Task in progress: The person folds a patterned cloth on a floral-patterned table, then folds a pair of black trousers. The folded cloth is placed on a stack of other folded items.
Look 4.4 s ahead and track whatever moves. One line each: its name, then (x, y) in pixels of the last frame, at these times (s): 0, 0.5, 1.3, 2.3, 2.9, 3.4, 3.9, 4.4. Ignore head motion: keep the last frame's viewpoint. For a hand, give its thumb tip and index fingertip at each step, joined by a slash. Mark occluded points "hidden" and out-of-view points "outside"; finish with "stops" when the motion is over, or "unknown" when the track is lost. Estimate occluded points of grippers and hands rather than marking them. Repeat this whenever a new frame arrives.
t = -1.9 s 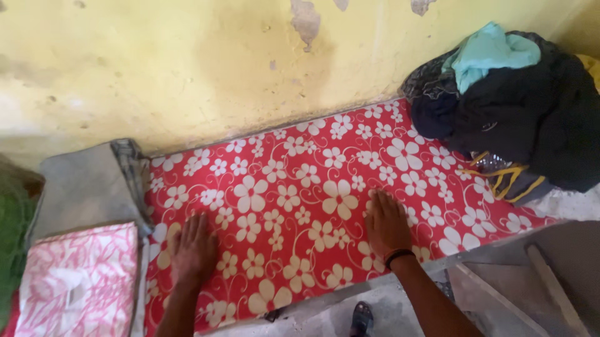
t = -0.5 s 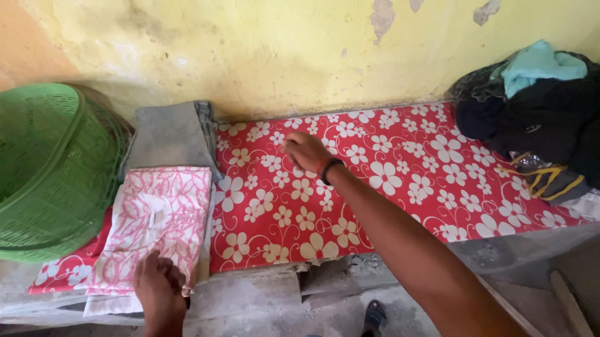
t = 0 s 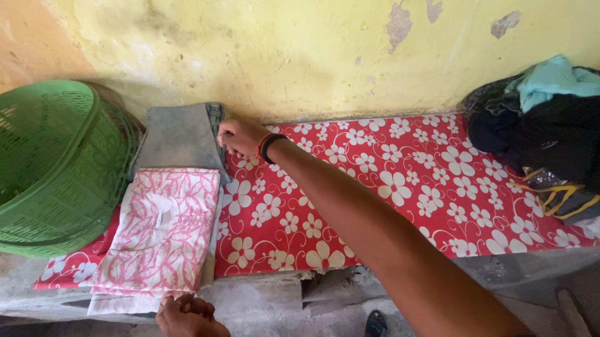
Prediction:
black trousers: (565, 134) (565, 134) (565, 134) outside outside (406, 151) (361, 163) (373, 114)
left hand: (163, 300)/(174, 297) (248, 240)/(249, 233) (308, 174)/(297, 157) (306, 164)/(292, 145) (398, 169)/(393, 139) (311, 169)/(310, 160) (280, 169)/(271, 166) (216, 111)/(219, 103)
right hand: (219, 139)/(223, 145) (350, 189)/(351, 187) (442, 206)/(447, 191) (593, 162)/outside (595, 101)/outside (431, 166)/(430, 150) (455, 186)/(458, 183) (508, 148)/(502, 130)

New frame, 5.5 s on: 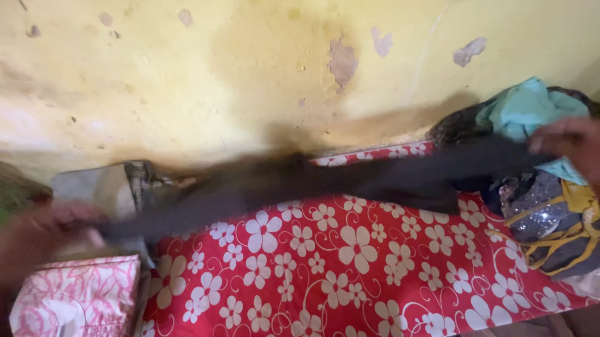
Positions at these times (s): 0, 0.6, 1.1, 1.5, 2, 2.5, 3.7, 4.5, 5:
black trousers: (295, 180) (299, 259) (315, 266) (306, 256) (313, 258) (320, 231) (305, 274) (321, 271) (336, 268)
left hand: (101, 232)/(106, 216) outside (307, 242)/(311, 232) (280, 205)/(282, 204) (304, 225)/(304, 219) (274, 192)/(273, 188) (190, 326)/(163, 282) (305, 251)/(302, 247) (276, 241)/(284, 233)
right hand: (536, 145)/(535, 143) (492, 291)/(487, 283) (509, 266)/(523, 254) (528, 262)/(538, 261) (561, 265)/(562, 250) outside (519, 245)/(527, 223) (522, 273)/(507, 253) (587, 275)/(589, 224)

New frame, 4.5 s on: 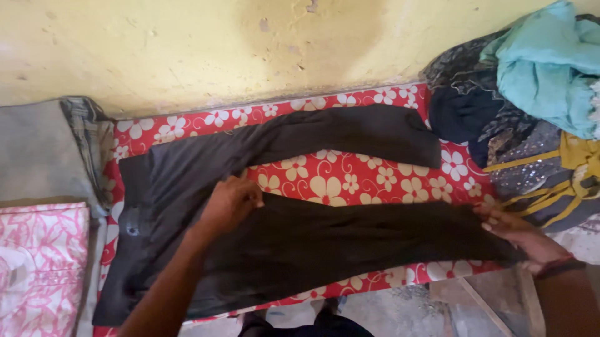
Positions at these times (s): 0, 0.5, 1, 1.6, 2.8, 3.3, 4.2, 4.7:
black trousers: (277, 225) (287, 223) (273, 223) (258, 223) (262, 211) (256, 194) (266, 184) (265, 187)
left hand: (260, 203)/(257, 199) (224, 193)/(234, 185) (214, 218)/(201, 203) (189, 200)/(176, 178) (136, 179)/(133, 159) (91, 173)/(96, 158) (210, 170)/(188, 136) (202, 169)/(181, 134)
right hand: (486, 227)/(476, 207) (551, 231)/(566, 179) unknown

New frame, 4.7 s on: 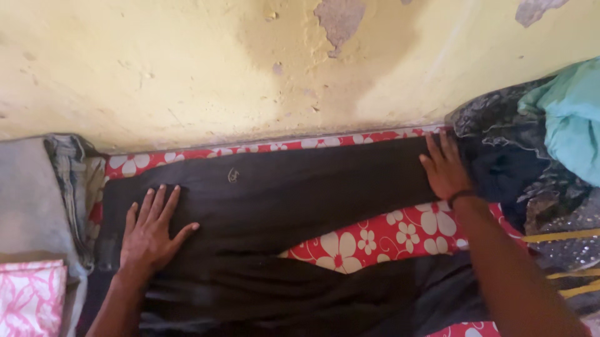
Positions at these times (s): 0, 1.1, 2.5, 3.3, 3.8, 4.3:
black trousers: (267, 248) (310, 271) (281, 296) (284, 285) (301, 260) (315, 270)
left hand: (197, 225)/(175, 185) (308, 265)/(307, 256) outside (283, 284)/(285, 275) (292, 271)/(290, 268) (322, 272)/(319, 260)
right hand: (422, 157)/(429, 133) (557, 288)/(562, 283) (571, 249)/(589, 207) (529, 289)/(519, 278) (539, 284)/(537, 265) (503, 312)/(503, 300)

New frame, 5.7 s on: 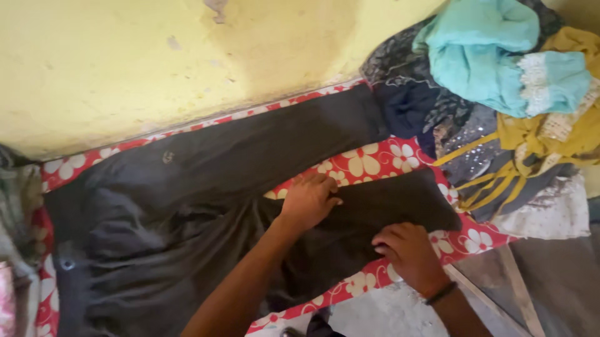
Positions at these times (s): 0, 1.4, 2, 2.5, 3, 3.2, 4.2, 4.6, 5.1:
black trousers: (248, 211) (241, 220) (239, 223) (230, 217) (224, 208) (220, 205) (232, 221) (233, 229) (219, 232)
left hand: (339, 201)/(332, 192) (340, 211)/(333, 202) (326, 198)/(320, 191) (300, 197)/(295, 192) (295, 193)/(289, 186) (278, 204)/(270, 200) (230, 220)/(225, 210) (228, 225)/(222, 215) (187, 207)/(177, 182)
right hand: (381, 252)/(379, 243) (497, 187)/(506, 170) (475, 178)/(471, 169) (447, 213)/(453, 203) (442, 214)/(438, 201) (467, 201)/(455, 194) (458, 213)/(465, 206) (372, 226)/(375, 197) (376, 228)/(377, 198)

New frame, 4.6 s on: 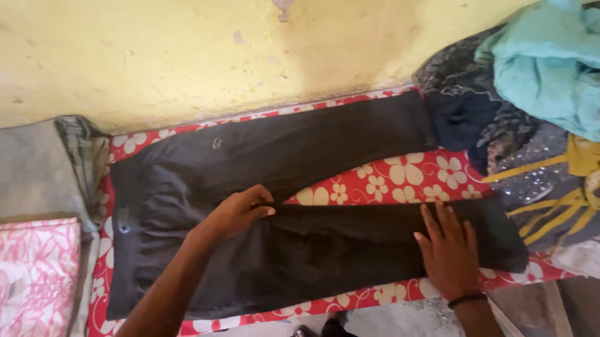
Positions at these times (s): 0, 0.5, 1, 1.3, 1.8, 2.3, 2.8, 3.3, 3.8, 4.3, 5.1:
black trousers: (277, 215) (262, 216) (251, 217) (248, 218) (253, 226) (253, 220) (248, 203) (246, 207) (243, 213) (246, 220) (253, 208)
left hand: (272, 210)/(267, 200) (235, 188)/(228, 163) (210, 166)/(197, 143) (178, 255)/(137, 239) (134, 286)/(101, 289) (169, 245)/(176, 228) (222, 188)/(223, 187) (190, 240)/(169, 220) (158, 276)/(130, 251) (133, 293)/(117, 266) (202, 161)/(192, 141)
right hand: (417, 234)/(425, 204) (421, 236)/(425, 205) (439, 228)/(435, 201) (457, 227)/(467, 201) (456, 230)/(463, 203) (452, 226)/(459, 202) (445, 227)/(454, 200) (448, 214)/(458, 183) (440, 222)/(456, 192) (432, 226)/(451, 197) (437, 94)/(442, 85)

